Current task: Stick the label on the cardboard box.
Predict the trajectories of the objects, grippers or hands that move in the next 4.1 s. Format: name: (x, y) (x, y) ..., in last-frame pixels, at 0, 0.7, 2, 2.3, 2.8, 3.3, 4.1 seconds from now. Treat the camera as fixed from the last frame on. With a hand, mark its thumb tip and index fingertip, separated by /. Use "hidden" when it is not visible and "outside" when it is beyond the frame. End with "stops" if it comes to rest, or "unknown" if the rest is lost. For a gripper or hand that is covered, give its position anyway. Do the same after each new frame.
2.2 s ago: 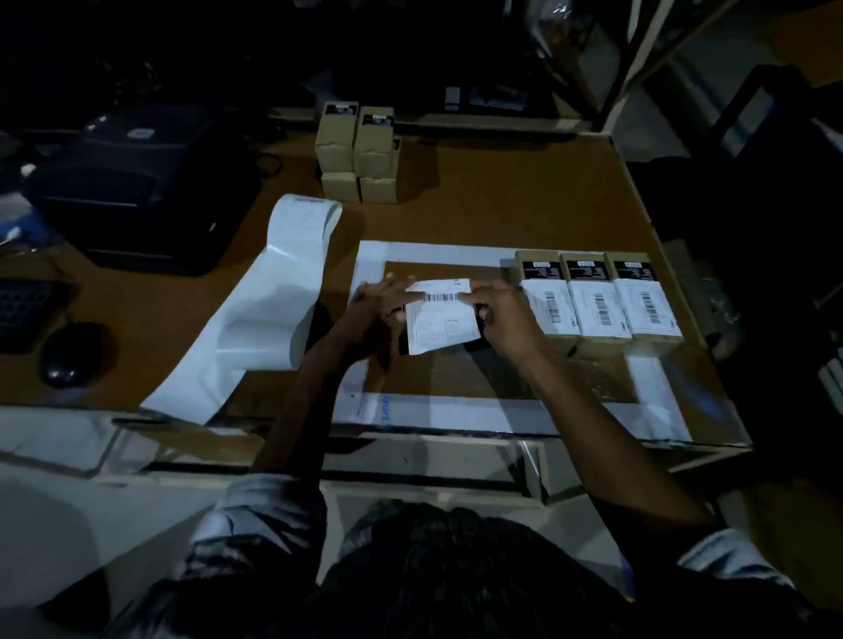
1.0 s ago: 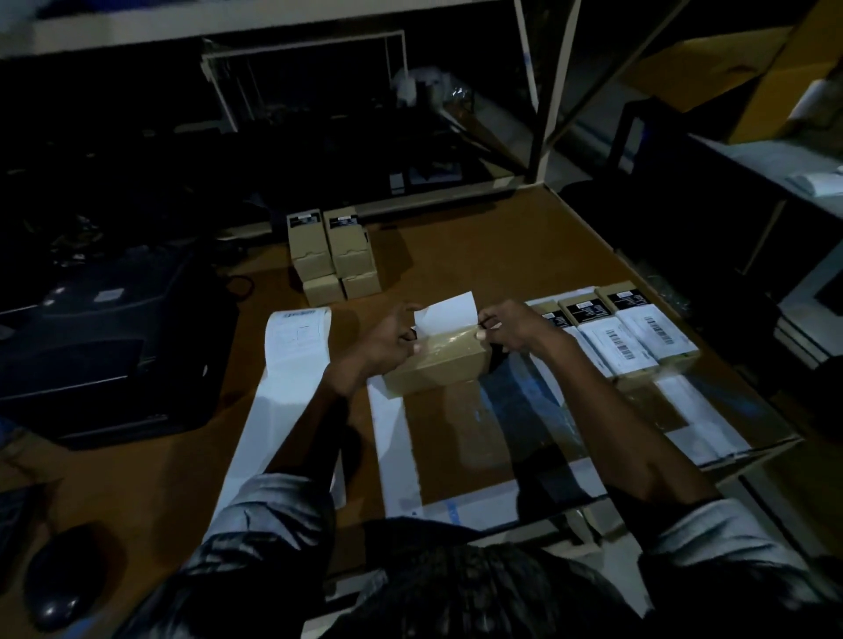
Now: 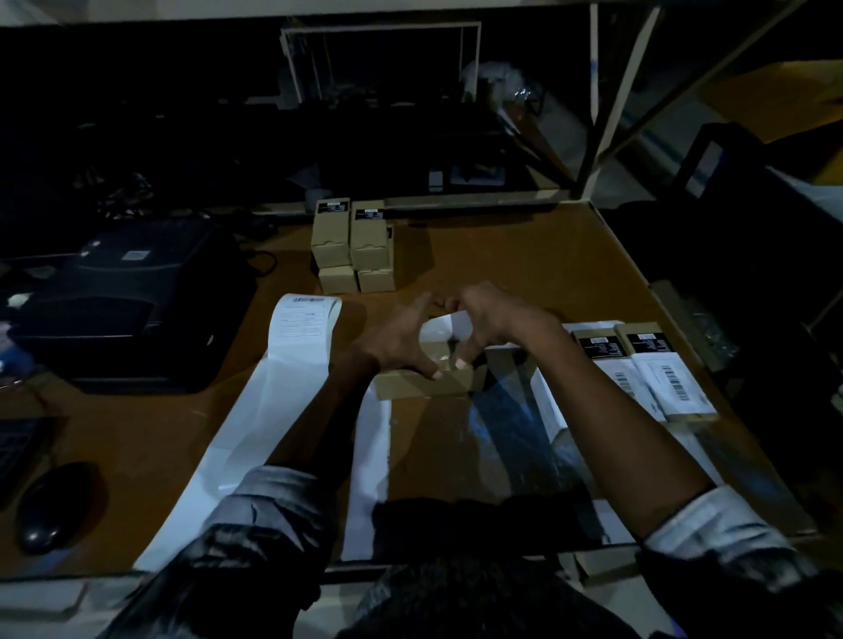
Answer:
white barcode shipping label: (445, 328) (441, 342) (447, 357) (443, 357) (439, 358) stops
left hand: (442, 376)/(441, 307) (441, 376)/(442, 338) (434, 372)/(427, 376) (430, 391)/(409, 328) (428, 382)/(418, 350) (425, 387)/(415, 357) (422, 381)/(417, 357)
right hand: (462, 368)/(449, 317) (458, 377)/(451, 345) (471, 382)/(465, 364) (443, 398)/(448, 351) (431, 377)/(468, 338) (424, 372)/(462, 339) (412, 374)/(445, 338)

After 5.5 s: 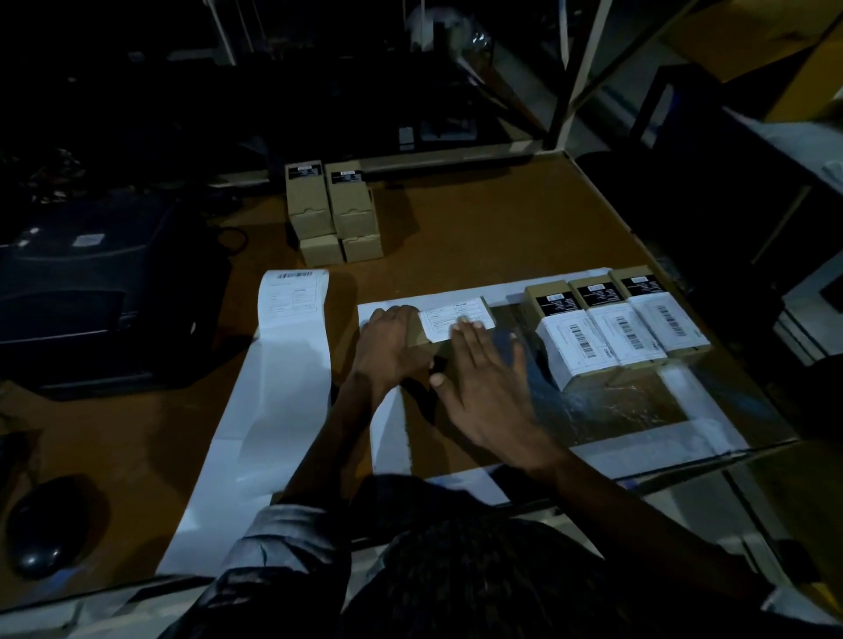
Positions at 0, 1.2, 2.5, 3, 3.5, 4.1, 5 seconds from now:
small brown cardboard box: (435, 328) (445, 334) (437, 334) (438, 333) (448, 361) (450, 381) (527, 347)
white barcode shipping label: (456, 319) (455, 319) (451, 319) (457, 319) (461, 359) (463, 384) (533, 360)
left hand: (440, 353)/(416, 320) (451, 331)/(443, 302) (433, 338)/(430, 307) (432, 340)/(430, 307) (419, 373)/(442, 337) (409, 384)/(436, 364) (514, 350)/(518, 342)
right hand: (437, 368)/(457, 321) (478, 335)/(468, 309) (450, 340)/(451, 293) (483, 333)/(457, 302) (472, 344)/(503, 312) (468, 387)/(499, 362) (522, 402)/(546, 371)

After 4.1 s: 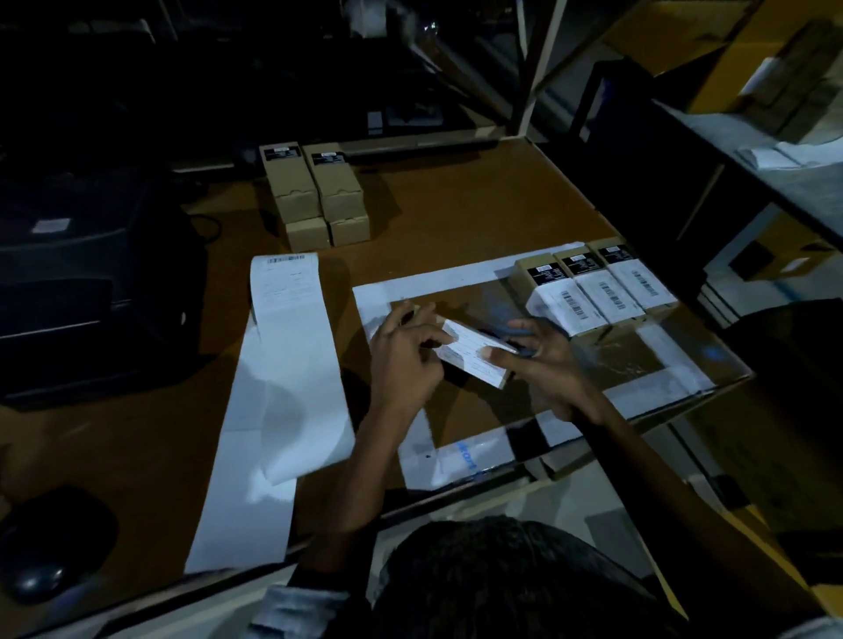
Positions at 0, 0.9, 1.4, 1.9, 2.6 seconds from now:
small brown cardboard box: (461, 350) (516, 314) (518, 306) (515, 300) (524, 309)
white barcode shipping label: (474, 352) (528, 325) (528, 319) (523, 310) (532, 319)
left hand: (424, 355)/(449, 334) (516, 317)/(517, 311) (518, 310)/(526, 316) (475, 310)/(475, 321) (311, 227)/(317, 222)
right hand: (483, 352)/(505, 328) (530, 363)/(546, 334) (531, 355)/(542, 336) (503, 330)/(528, 316) (369, 248)/(383, 222)

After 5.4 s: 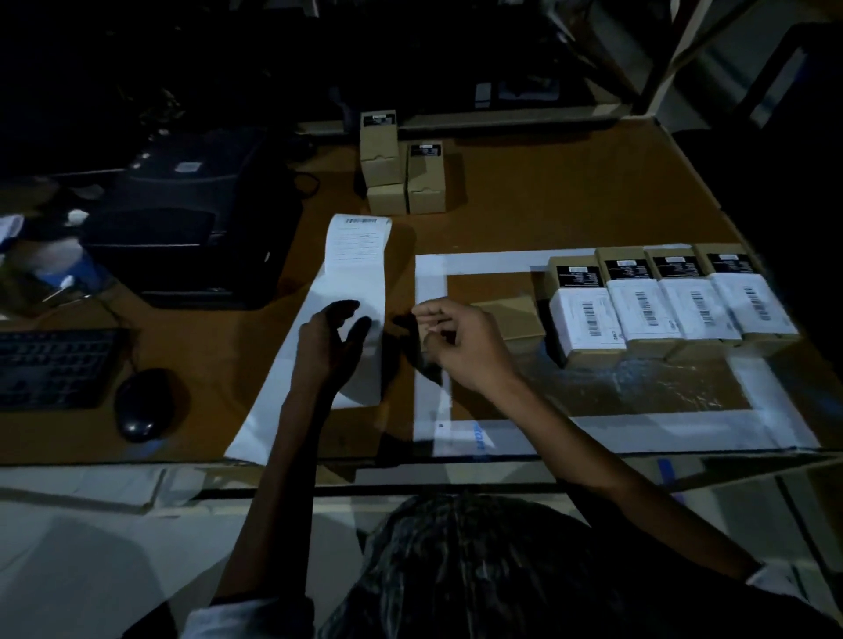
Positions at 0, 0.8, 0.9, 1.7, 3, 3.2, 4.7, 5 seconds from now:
white barcode shipping label: (357, 244) (350, 251) (347, 252) (312, 219) (348, 179) (336, 207) (349, 298) (338, 280)
long white label backing strip: (329, 336) (325, 338) (323, 338) (273, 311) (254, 278) (251, 285) (290, 260) (285, 258)
left hand: (370, 317)/(355, 303) (340, 348)/(346, 328) (339, 340)/(342, 323) (176, 194)/(282, 179) (226, 236)/(331, 272) (169, 147)/(284, 149) (314, 306)/(315, 296) (320, 313)/(322, 296)
right hand: (430, 333)/(415, 311) (360, 302)/(376, 282) (362, 308)/(367, 291) (322, 240)/(311, 230) (312, 126)/(314, 150) (302, 162)/(295, 185) (344, 344)/(339, 331) (346, 328)/(337, 313)

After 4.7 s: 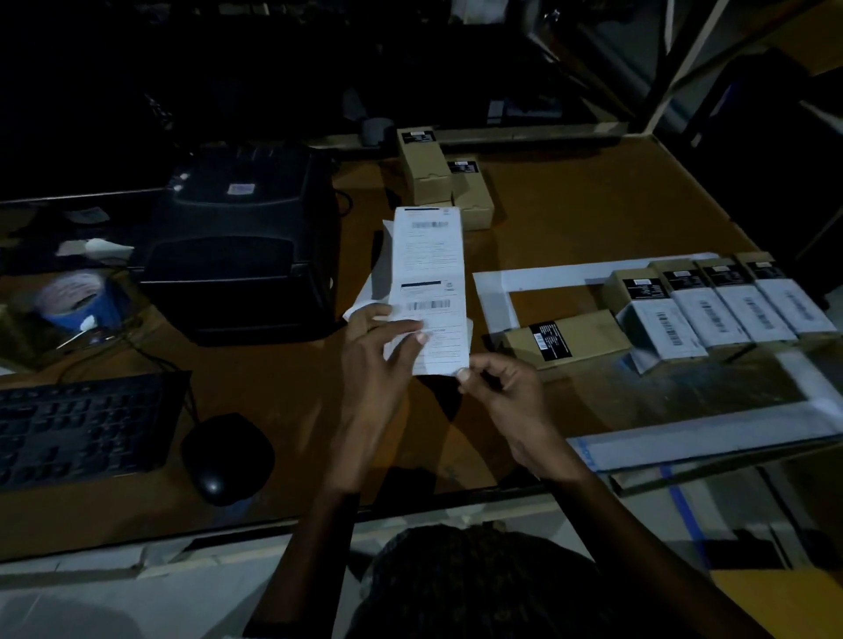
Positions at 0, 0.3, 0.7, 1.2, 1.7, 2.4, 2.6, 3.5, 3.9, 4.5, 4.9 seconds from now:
white barcode shipping label: (431, 323) (426, 305) (438, 288) (457, 298) (473, 316) (436, 318) (417, 300) (428, 258) (506, 270) (614, 324) (638, 333)
long white label backing strip: (402, 290) (408, 290) (402, 287) (406, 289) (412, 297) (440, 311) (436, 314) (430, 342) (393, 313) stops
left hand: (420, 336)/(419, 325) (448, 345)/(442, 326) (443, 339)/(444, 324) (472, 338)/(460, 323) (471, 329)/(467, 335) (401, 281)/(398, 290) (379, 248)/(374, 259) (424, 271)/(419, 275) (517, 330)/(511, 318) (605, 246)/(569, 242) (645, 297)/(619, 273)
right hand: (458, 373)/(453, 360) (460, 357)/(454, 342) (460, 351)/(463, 327) (471, 339)/(471, 322) (477, 344)/(477, 330) (476, 384)/(499, 292) (464, 384)/(458, 301) (464, 319)/(454, 307) (540, 303)/(511, 302) (633, 348)/(625, 330) (658, 369)/(649, 357)

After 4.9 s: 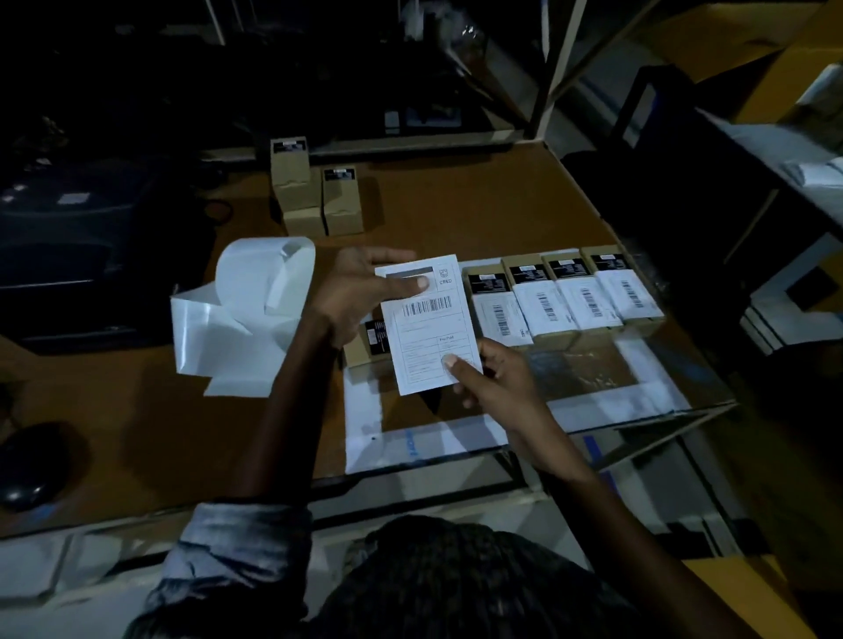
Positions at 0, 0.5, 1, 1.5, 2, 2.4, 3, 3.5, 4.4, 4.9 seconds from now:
small brown cardboard box: (375, 341) (375, 341) (375, 341) (375, 341) (375, 341) (375, 341) (375, 341) (375, 341) (388, 333) (386, 326)
white barcode shipping label: (429, 323) (416, 324) (419, 332) (427, 335) (426, 339) (427, 340) (427, 341) (427, 343) (425, 343) (413, 325)
left hand: (426, 287)/(415, 266) (410, 271)/(408, 282) (412, 285)/(409, 295) (420, 291)/(414, 301) (419, 296)/(414, 303) (421, 297)/(415, 302) (421, 299)/(415, 305) (427, 306)/(417, 309) (394, 309)/(372, 290) (383, 308)/(370, 292)
right hand: (447, 357)/(445, 346) (428, 348)/(426, 361) (430, 346)/(429, 360) (433, 354)/(438, 358) (435, 354)/(439, 361) (436, 355)/(440, 360) (437, 357)/(439, 358) (437, 357)/(440, 360) (459, 330)/(471, 344) (393, 349)/(418, 309)

